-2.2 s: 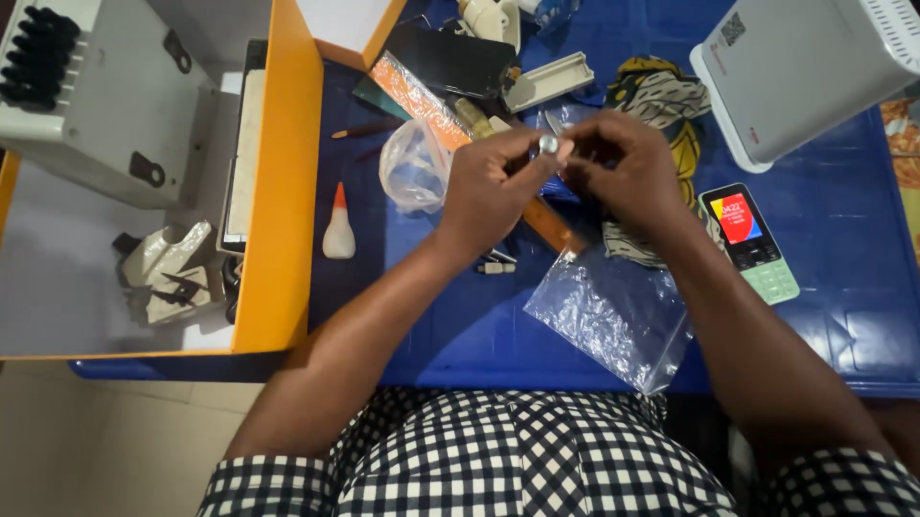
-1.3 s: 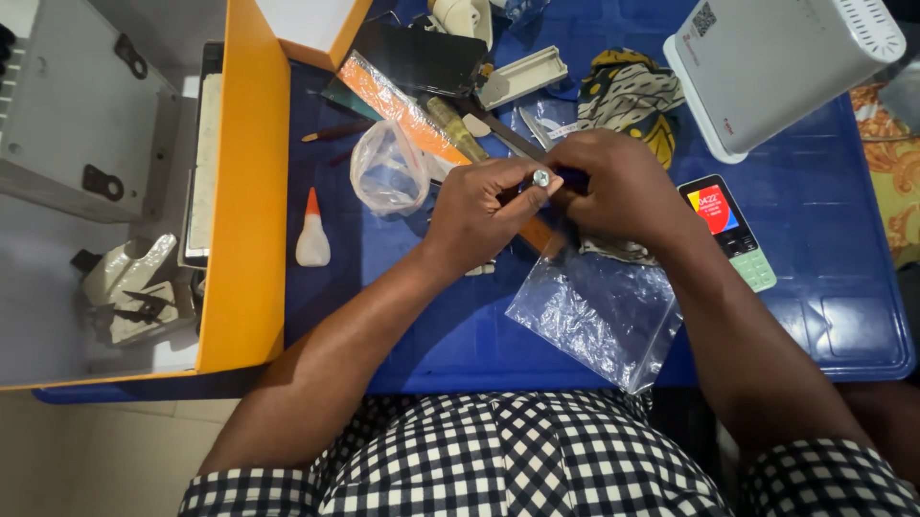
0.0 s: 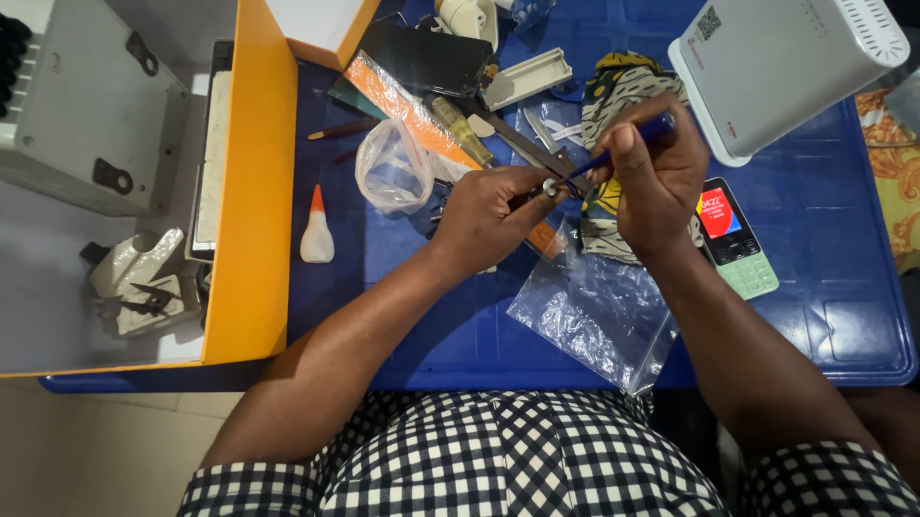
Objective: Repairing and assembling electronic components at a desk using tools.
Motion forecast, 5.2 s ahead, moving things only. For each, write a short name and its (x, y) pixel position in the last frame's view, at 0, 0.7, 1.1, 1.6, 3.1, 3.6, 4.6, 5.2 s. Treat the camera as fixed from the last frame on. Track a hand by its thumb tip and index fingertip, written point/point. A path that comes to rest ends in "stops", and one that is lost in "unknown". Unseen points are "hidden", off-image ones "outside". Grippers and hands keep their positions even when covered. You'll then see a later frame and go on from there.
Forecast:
blue precision screwdriver: (621, 148) (622, 150) (625, 148) (629, 159) (617, 144) (623, 156) (616, 152) (611, 178)
right hand: (625, 131)/(621, 143) (631, 133)/(620, 148) (650, 119)/(632, 138) (642, 148)/(635, 149) (641, 111)/(628, 130) (642, 131)/(628, 143) (635, 129)/(615, 156) (594, 171)/(592, 177)

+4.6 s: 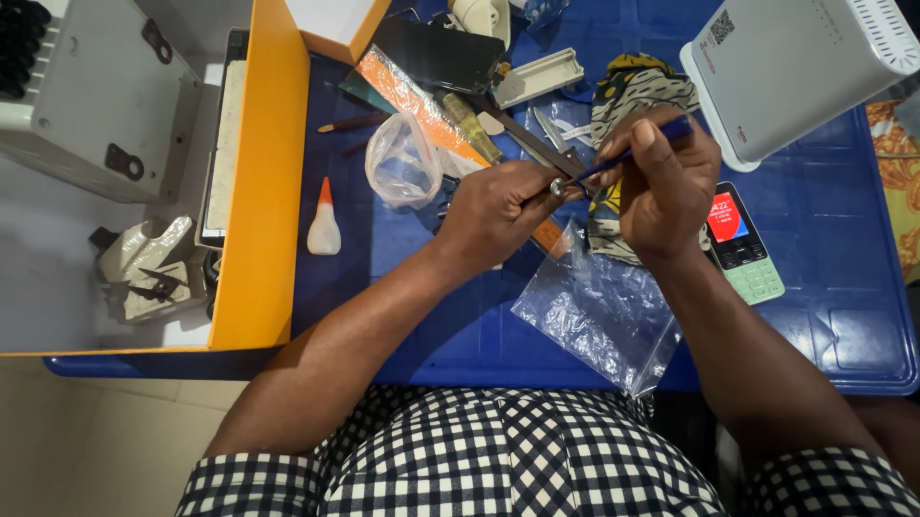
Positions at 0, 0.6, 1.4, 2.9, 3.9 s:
blue precision screwdriver: (630, 151) (624, 177) (625, 144) (620, 152) (621, 142)
right hand: (651, 128)/(629, 155) (607, 169)/(605, 176) (648, 113)/(625, 138) (627, 134)/(612, 149) (644, 110)/(622, 134)

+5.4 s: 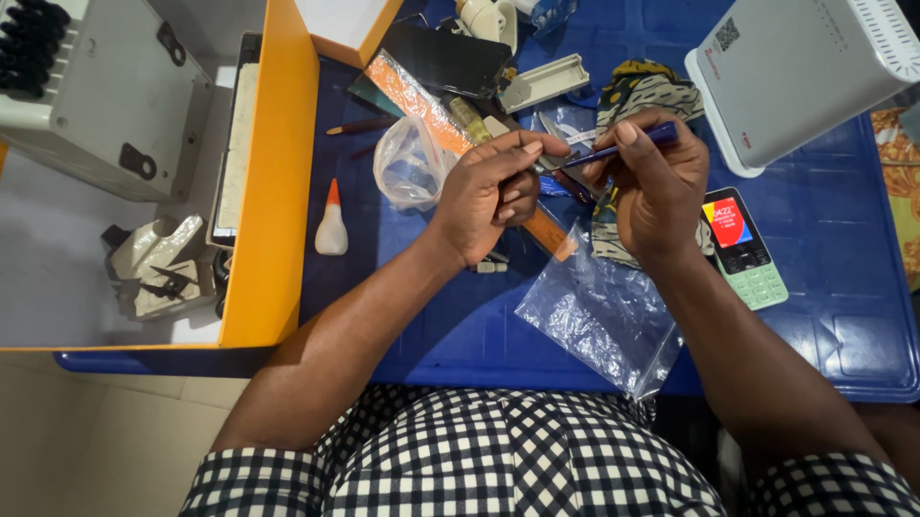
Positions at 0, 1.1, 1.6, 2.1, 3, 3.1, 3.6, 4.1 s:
small metal connector plug: (542, 165) (546, 156) (544, 154) (543, 157) (531, 141) (534, 140) (531, 136) (567, 160)
blue precision screwdriver: (612, 149) (611, 154) (611, 151) (606, 156) (552, 146) (554, 141) (604, 142) (596, 131)
left hand: (529, 141)/(558, 152) (533, 136)/(561, 146) (537, 139)/(561, 144) (535, 140)/(562, 146) (474, 113)/(554, 112) (469, 112)/(559, 113) (487, 123)/(552, 108) (548, 155)/(562, 161)
right hand: (632, 129)/(624, 138) (610, 146)/(603, 152) (616, 139)/(609, 143) (604, 146)/(599, 148) (525, 194)/(539, 165) (530, 188)/(543, 162) (560, 174)/(590, 145) (562, 171)/(586, 153)

